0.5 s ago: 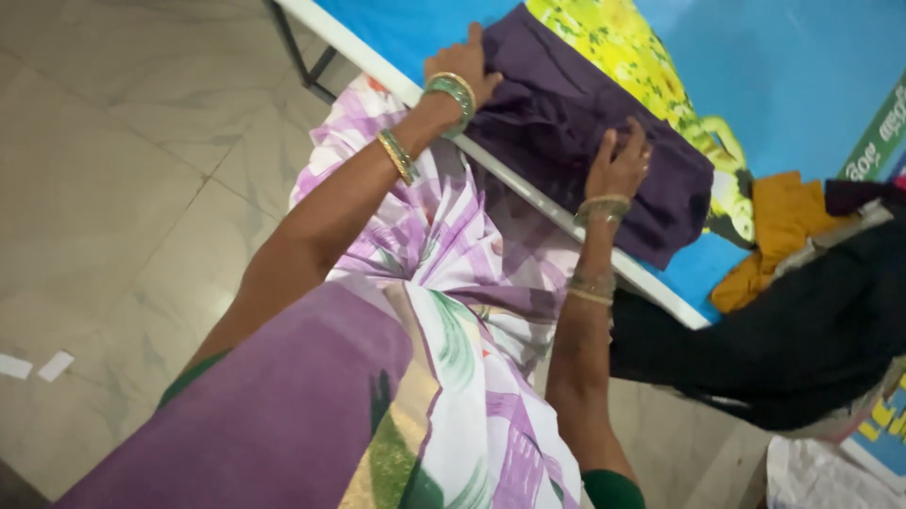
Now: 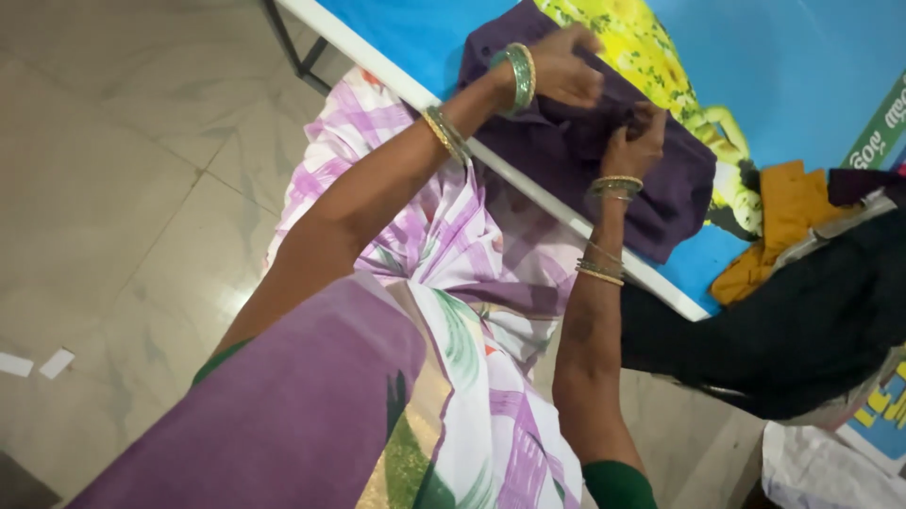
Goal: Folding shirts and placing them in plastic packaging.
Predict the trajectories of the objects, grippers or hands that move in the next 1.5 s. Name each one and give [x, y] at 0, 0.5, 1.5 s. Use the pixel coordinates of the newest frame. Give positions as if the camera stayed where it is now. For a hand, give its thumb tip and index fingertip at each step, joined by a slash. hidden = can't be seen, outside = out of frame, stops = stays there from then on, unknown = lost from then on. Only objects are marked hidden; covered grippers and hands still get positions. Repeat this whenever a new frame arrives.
left hand: [586, 78]/[590, 48] [488, 92]/[464, 71] [519, 141]/[521, 112]
right hand: [627, 120]/[642, 106] [589, 92]/[592, 57] [618, 136]/[640, 119]

